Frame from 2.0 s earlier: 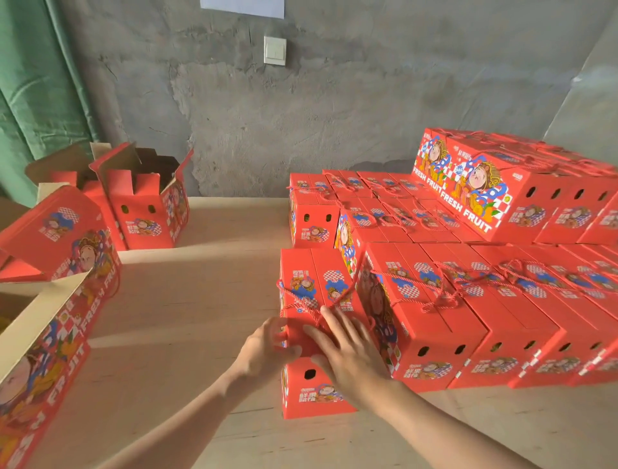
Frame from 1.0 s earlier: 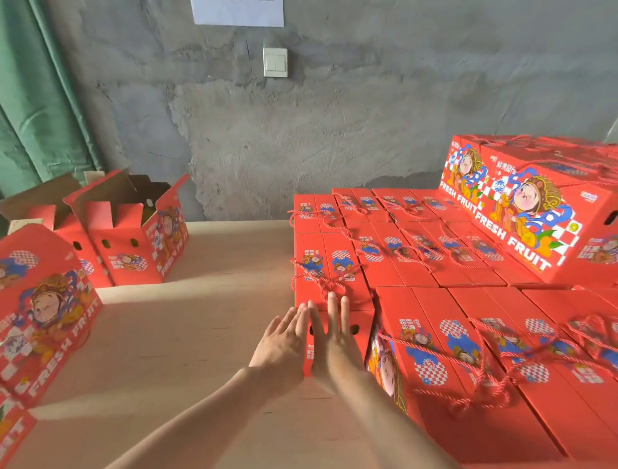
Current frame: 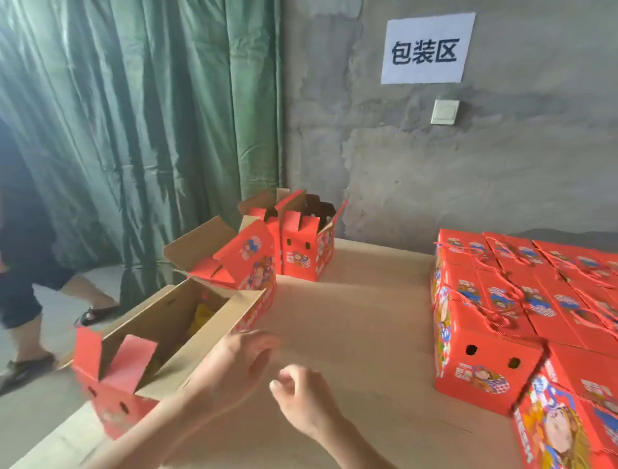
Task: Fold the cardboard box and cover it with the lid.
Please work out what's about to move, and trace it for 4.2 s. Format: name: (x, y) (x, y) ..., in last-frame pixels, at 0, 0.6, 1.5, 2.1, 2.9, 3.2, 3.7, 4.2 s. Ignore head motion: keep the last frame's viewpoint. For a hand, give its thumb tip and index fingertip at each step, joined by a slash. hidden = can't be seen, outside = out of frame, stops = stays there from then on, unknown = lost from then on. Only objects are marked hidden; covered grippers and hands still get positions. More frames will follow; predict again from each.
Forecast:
red cardboard fruit box: (164, 358) (112, 382) (323, 437) (330, 448) (337, 468) stops
left hand: (266, 349)/(280, 350) (88, 332)/(103, 319) (242, 351)/(255, 350) (281, 371)/(295, 352) (261, 387)/(280, 398) (261, 387)/(275, 389) (279, 399)/(280, 408) (273, 390)/(278, 388)
right hand: (269, 380)/(276, 374) (190, 377)/(190, 370) (429, 363)/(424, 363) (430, 468)/(406, 450) outside (436, 441)/(424, 421) (445, 439)/(427, 436) (432, 429)/(423, 438)

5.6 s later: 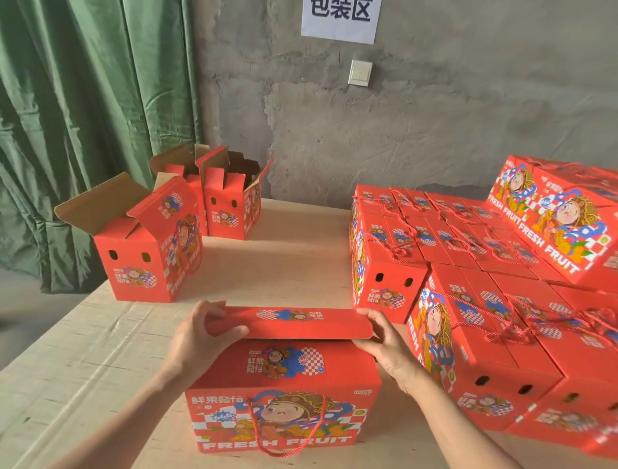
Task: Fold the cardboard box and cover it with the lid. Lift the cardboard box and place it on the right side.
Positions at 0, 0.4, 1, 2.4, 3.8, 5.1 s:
red cardboard fruit box: (283, 382) (282, 383) (282, 381) (280, 380) (318, 373) (342, 389)
left hand: (248, 326)/(226, 316) (246, 334)/(224, 319) (282, 341)/(270, 297) (277, 325)/(274, 290) (313, 336)/(304, 308) (287, 329)/(296, 340)
right hand: (351, 341)/(354, 312) (355, 312)/(350, 290) (325, 336)/(320, 308) (302, 369)/(292, 329) (352, 355)/(366, 327) (343, 294)/(345, 307)

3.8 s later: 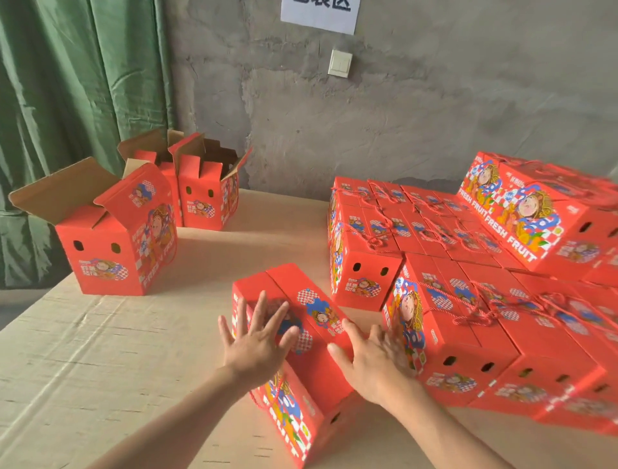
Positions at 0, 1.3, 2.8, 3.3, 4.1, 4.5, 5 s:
red cardboard fruit box: (299, 360) (317, 367) (358, 342) (380, 346) (372, 351) (368, 335) (367, 329)
left hand: (294, 324)/(286, 297) (269, 318)/(277, 328) (306, 282)/(325, 280) (363, 337)/(353, 309) (366, 362)/(365, 316) (364, 334)/(359, 296) (368, 335)/(375, 347)
right hand: (333, 342)/(346, 315) (325, 282)/(326, 294) (368, 192)/(379, 192) (398, 246)/(396, 249) (371, 372)/(376, 316) (363, 342)/(371, 302) (371, 346)/(369, 330)

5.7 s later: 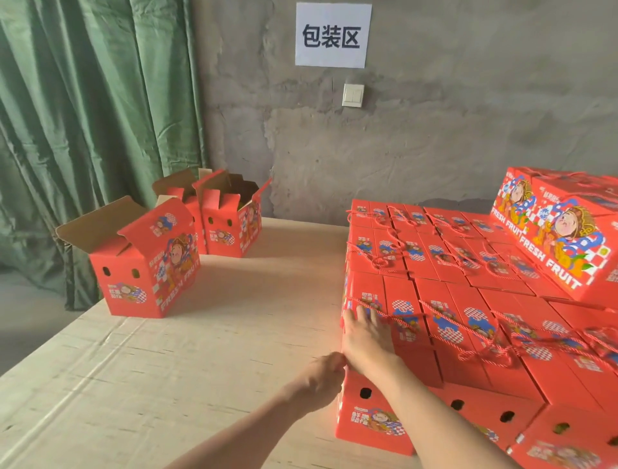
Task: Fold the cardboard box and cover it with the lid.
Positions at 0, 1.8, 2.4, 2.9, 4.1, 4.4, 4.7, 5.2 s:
red cardboard fruit box: (384, 353) (420, 356) stops
red cardboard fruit box: (145, 263) (174, 307) (185, 339) (197, 376) (203, 385) stops
right hand: (352, 335)/(349, 313) (197, 306)/(195, 288) unknown

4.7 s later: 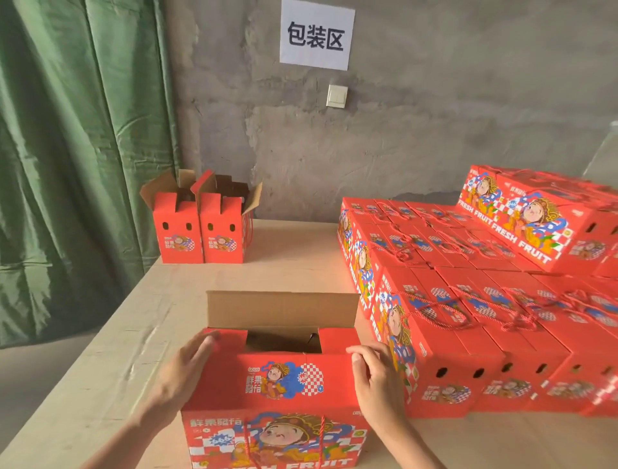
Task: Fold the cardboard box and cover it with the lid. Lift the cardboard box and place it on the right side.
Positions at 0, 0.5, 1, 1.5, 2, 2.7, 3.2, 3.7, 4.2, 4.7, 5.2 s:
red cardboard fruit box: (280, 395) (281, 396) (281, 396) (283, 395) (284, 400) (281, 399) (281, 399) (280, 397) (283, 398) (287, 392) (303, 401)
left hand: (214, 337)/(229, 341) (209, 347)/(214, 354) (205, 358)/(202, 344) (206, 353)/(186, 319) (247, 360)/(205, 314) (262, 359)/(237, 319) (264, 358)/(253, 317) (262, 350)/(254, 314) (272, 352)/(270, 321) (301, 363)/(299, 337) (282, 339)/(299, 326)
right hand: (356, 355)/(349, 353) (357, 351)/(355, 359) (353, 356)/(358, 326) (348, 354)/(351, 311) (337, 371)/(339, 325) (331, 354)/(322, 326) (328, 352)/(309, 328) (326, 352)/(310, 331) (325, 349)/(310, 331) (336, 359)/(336, 341) (321, 431)/(325, 377)

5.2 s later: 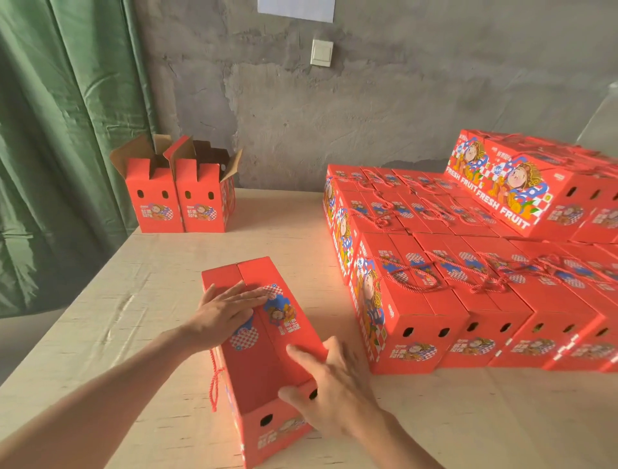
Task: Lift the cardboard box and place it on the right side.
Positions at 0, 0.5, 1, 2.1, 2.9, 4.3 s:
red cardboard fruit box: (267, 360) (270, 360) (268, 359) (271, 332) (257, 313) (517, 191)
left hand: (250, 303)/(268, 290) (212, 321)/(208, 364) (215, 350)/(217, 351) (231, 288)/(236, 273) (241, 277)/(229, 254) (509, 196)/(495, 174)
right hand: (280, 386)/(289, 337) (309, 329)/(301, 344) (286, 279)/(283, 291) (260, 211)/(261, 214) (255, 189)/(255, 195) (535, 144)/(540, 142)

